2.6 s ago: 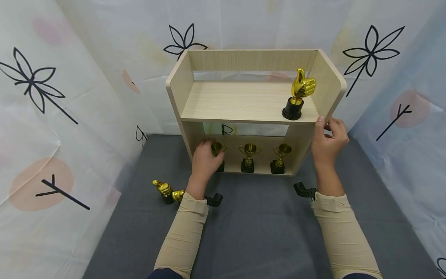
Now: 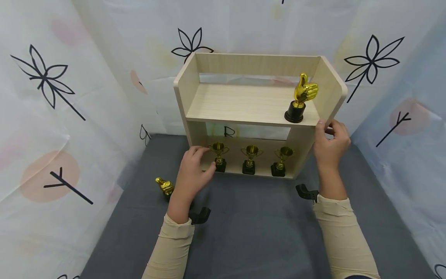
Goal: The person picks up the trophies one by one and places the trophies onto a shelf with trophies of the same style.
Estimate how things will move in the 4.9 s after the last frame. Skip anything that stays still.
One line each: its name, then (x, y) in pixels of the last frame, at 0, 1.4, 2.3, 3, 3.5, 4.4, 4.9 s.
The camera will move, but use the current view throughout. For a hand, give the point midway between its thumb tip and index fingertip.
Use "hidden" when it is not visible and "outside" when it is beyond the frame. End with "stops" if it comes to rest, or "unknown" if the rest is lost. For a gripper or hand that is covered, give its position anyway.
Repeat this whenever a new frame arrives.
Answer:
left hand: (211, 158) (194, 173) (186, 185) (185, 192) (182, 192) (185, 194) (186, 193)

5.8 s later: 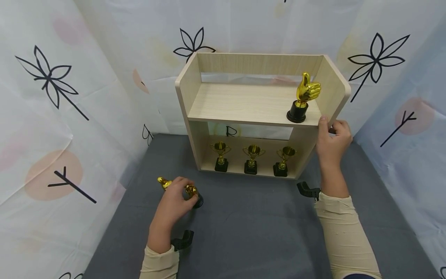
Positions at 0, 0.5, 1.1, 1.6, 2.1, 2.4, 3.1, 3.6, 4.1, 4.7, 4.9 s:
gold thumbs-up trophy with black base: (194, 195) (194, 194) (194, 193) (194, 193) (195, 193) (195, 192) (196, 190) (196, 188) (197, 183) (199, 180) (201, 179)
left hand: (195, 192) (196, 191) (194, 190) (193, 189) (195, 189) (196, 190) (196, 188) (196, 185) (196, 180) (199, 177) (200, 176)

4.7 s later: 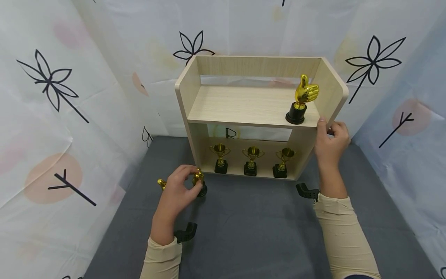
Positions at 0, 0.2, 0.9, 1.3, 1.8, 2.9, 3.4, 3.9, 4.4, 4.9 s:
gold thumbs-up trophy with black base: (199, 181) (201, 180) (204, 174) (208, 171) (212, 166) (221, 157) (226, 152) (230, 148) (233, 145) (235, 142)
left hand: (199, 179) (200, 178) (203, 170) (207, 165) (209, 160) (218, 149) (222, 144) (226, 139) (231, 136) (233, 132)

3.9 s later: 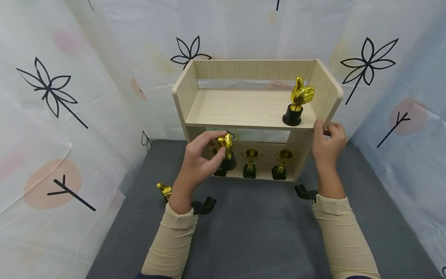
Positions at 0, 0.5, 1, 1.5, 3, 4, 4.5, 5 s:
gold thumbs-up trophy with black base: (227, 150) (230, 148) (232, 144) (236, 139) (246, 122) (251, 111) (253, 107) (254, 106)
left hand: (224, 142) (228, 139) (230, 135) (234, 128) (247, 106) (251, 91) (253, 87) (254, 86)

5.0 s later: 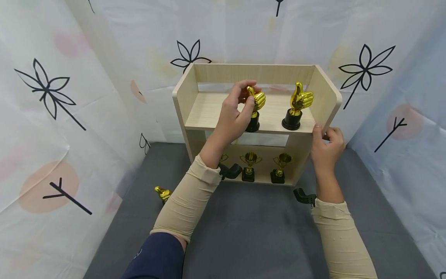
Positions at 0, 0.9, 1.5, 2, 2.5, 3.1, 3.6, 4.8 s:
left hand: (254, 89) (253, 86) (254, 95) (254, 94) (255, 93) (255, 94) (250, 96) (228, 119)

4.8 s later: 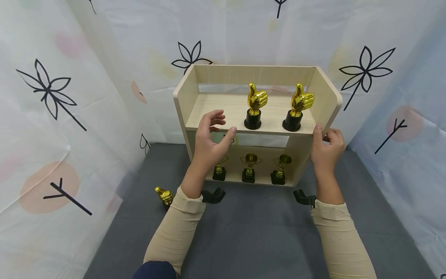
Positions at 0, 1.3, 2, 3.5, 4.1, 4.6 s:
left hand: (229, 120) (197, 144) (182, 152) (160, 172) (160, 178) (163, 182)

